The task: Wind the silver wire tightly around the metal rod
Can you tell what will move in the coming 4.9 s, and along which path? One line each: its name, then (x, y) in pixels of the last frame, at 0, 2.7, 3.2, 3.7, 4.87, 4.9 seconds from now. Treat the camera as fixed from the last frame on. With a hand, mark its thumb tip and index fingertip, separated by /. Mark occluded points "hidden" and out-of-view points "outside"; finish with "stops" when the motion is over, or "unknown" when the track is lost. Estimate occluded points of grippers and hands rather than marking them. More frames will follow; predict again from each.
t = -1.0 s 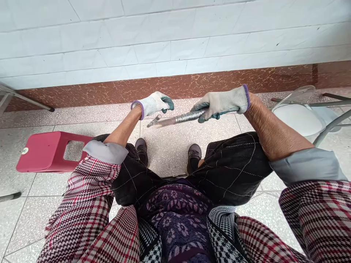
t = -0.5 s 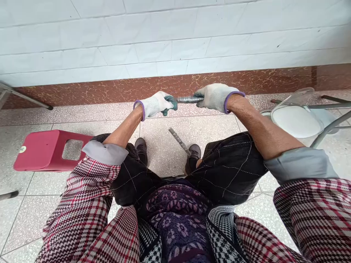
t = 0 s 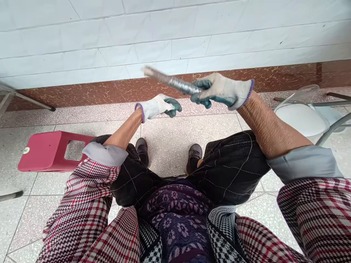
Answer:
rod with shiny silver wire coil: (184, 86) (187, 113) (181, 88) (180, 95) (188, 57) (188, 54)
left hand: (174, 112)/(179, 110) (167, 105)/(173, 105) (178, 105)/(180, 106) (181, 92)/(177, 101) (180, 115)/(188, 114) (181, 115)/(188, 114)
right hand: (191, 102)/(189, 98) (197, 117)/(195, 116) (189, 97)/(185, 92) (180, 102)/(176, 98) (183, 75)/(179, 75) (183, 72)/(179, 72)

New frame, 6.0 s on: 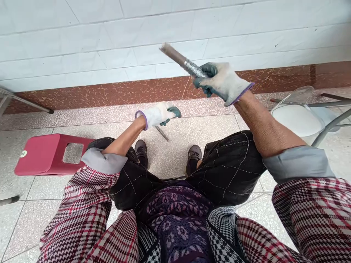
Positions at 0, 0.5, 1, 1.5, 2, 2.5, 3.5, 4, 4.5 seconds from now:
rod with shiny silver wire coil: (194, 69) (186, 87) (194, 72) (192, 77) (184, 98) (190, 110) (208, 59) (192, 85) (185, 100)
dark rod with thin wire wrapping: (161, 132) (163, 143) (162, 144) (161, 145) (161, 145) (159, 144) (163, 140) (162, 147) (163, 143)
left hand: (175, 117)/(178, 118) (179, 116)/(182, 116) (176, 114)/(178, 116) (174, 115)/(176, 115) (173, 111)/(178, 111) (168, 105)/(171, 104) (174, 117)/(178, 120) (172, 113)/(179, 113) (173, 113)/(176, 113)
right hand: (193, 85)/(196, 80) (188, 97)/(185, 90) (189, 84)/(193, 80) (191, 88)/(189, 81) (186, 111)/(183, 108) (197, 117)/(191, 114) (199, 68)/(200, 67) (193, 94)/(192, 89) (187, 114)/(181, 110)

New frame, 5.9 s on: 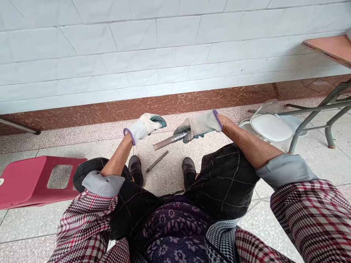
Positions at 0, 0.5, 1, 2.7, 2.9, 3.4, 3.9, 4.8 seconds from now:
rod with shiny silver wire coil: (179, 137) (179, 115) (176, 107) (177, 121) (175, 110) (180, 131) (172, 104) (177, 109)
dark rod with thin wire wrapping: (157, 161) (156, 159) (161, 172) (154, 154) (157, 160) (146, 155) (156, 161) (161, 154)
left hand: (161, 126)/(164, 125) (166, 130)/(170, 131) (166, 129)/(174, 128) (166, 122)/(167, 123) (170, 130)/(173, 130) (165, 129)/(166, 130) (168, 117)/(170, 117) (172, 123)/(176, 119)
right hand: (183, 141)/(179, 133) (185, 120)/(179, 116) (177, 119)/(174, 116) (179, 131)/(177, 124) (177, 119)/(175, 115) (181, 135)/(180, 132) (170, 117)/(171, 113) (178, 121)/(179, 119)

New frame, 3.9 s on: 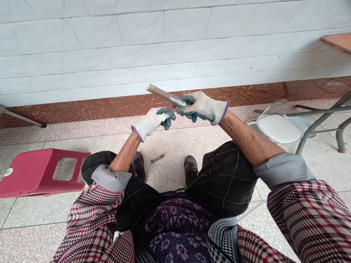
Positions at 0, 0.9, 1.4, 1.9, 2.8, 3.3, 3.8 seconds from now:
rod with shiny silver wire coil: (177, 101) (182, 106) (184, 117) (184, 111) (189, 112) (185, 120) (184, 110)
dark rod with thin wire wrapping: (158, 158) (164, 151) (162, 148) (160, 146) (165, 149) (168, 151) hidden
left hand: (172, 114)/(174, 114) (176, 120)/(180, 116) unknown
right hand: (175, 114)/(175, 110) (183, 118)/(183, 116) (187, 125)/(189, 121) (184, 125)/(182, 120) (189, 127)/(186, 122) (191, 124)/(189, 122) (185, 124)/(182, 119)

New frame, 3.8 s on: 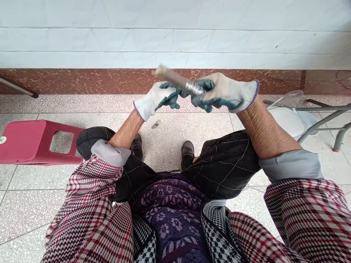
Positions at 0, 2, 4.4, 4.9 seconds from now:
rod with shiny silver wire coil: (192, 88) (190, 87) (187, 90) (181, 83)
right hand: (191, 105)/(189, 99) (189, 104)/(188, 99) (184, 104)/(186, 103) (183, 94)/(181, 87)

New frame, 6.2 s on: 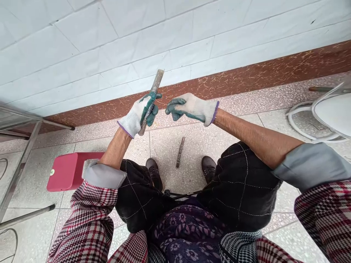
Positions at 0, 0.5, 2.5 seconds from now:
rod with shiny silver wire coil: (151, 101) (165, 133) (159, 116)
dark rod with thin wire wrapping: (180, 152) (187, 148) (183, 151)
left hand: (154, 95)/(162, 98) (171, 138)/(166, 134) (161, 122)/(157, 119)
right hand: (167, 112)/(167, 114) (182, 111)/(180, 113) (173, 117)/(173, 119)

